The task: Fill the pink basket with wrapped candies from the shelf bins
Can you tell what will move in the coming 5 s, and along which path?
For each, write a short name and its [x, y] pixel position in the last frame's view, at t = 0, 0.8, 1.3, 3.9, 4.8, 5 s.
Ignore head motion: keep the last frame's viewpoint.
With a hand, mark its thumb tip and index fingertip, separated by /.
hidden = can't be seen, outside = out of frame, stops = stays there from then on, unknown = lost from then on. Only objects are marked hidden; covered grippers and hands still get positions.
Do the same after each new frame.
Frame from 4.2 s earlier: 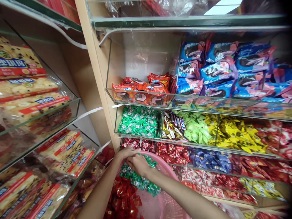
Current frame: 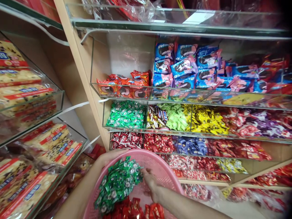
pink plastic basket: [136, 192] [135, 191] [133, 189] [134, 183] stops
bunch of green wrapped candies: hidden [113, 183] [113, 181] [115, 175] stops
left hand: [129, 150]/[132, 154] [129, 149]/[132, 151] [126, 149]/[129, 151] [127, 147]/[129, 149] stops

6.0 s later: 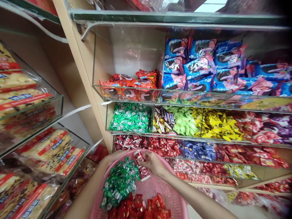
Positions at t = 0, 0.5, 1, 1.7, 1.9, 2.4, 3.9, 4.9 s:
red and white candy packet: [144, 173] [145, 174] [144, 173] [144, 173] [143, 173] [144, 172] [145, 171] [142, 180]
red and white candy packet: [139, 158] [147, 166] [150, 168] hidden hidden hidden hidden [145, 167]
red and white candy packet: hidden hidden hidden hidden hidden [128, 145] [141, 163] [139, 168]
right hand: [140, 162]/[144, 161] [152, 165]/[150, 161] [132, 145]/[132, 146] [125, 137]/[125, 140] [124, 136]/[124, 138] [126, 141]/[127, 142] [144, 157]/[139, 158] [123, 143]/[124, 146]

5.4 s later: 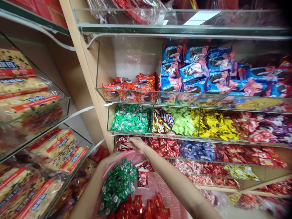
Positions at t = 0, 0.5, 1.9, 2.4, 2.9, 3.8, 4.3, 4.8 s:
red and white candy packet: [128, 143] [151, 172] [152, 179] [152, 179] [153, 180] [154, 180] hidden hidden
red and white candy packet: hidden hidden hidden [142, 146] [139, 151] [147, 190] stops
right hand: [126, 139]/[129, 141] [155, 166]/[152, 165] [142, 147]/[146, 148] [145, 145]/[146, 147] [146, 151]/[147, 156] [147, 165]/[148, 164] [121, 149]/[123, 150] [123, 146]/[124, 151]

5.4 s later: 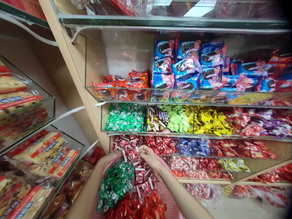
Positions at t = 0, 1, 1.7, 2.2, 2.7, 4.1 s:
red and white candy packet: [131, 155] [138, 166] [141, 174] [143, 172] [140, 172] [144, 176]
right hand: [137, 153]/[138, 152] [137, 160]/[136, 159] [137, 172]/[138, 170] [129, 146]/[128, 147] [126, 140]/[126, 142] [133, 154]/[134, 154]

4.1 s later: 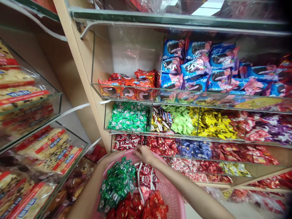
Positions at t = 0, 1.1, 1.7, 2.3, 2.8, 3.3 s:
red and white candy packet: hidden [137, 142] [138, 162] [143, 166] [144, 165] [137, 164]
right hand: [135, 153]/[135, 154] [136, 141]/[136, 139] [142, 163]/[140, 164] [138, 182]/[136, 165] [134, 187]/[134, 165] [136, 161]/[131, 157]

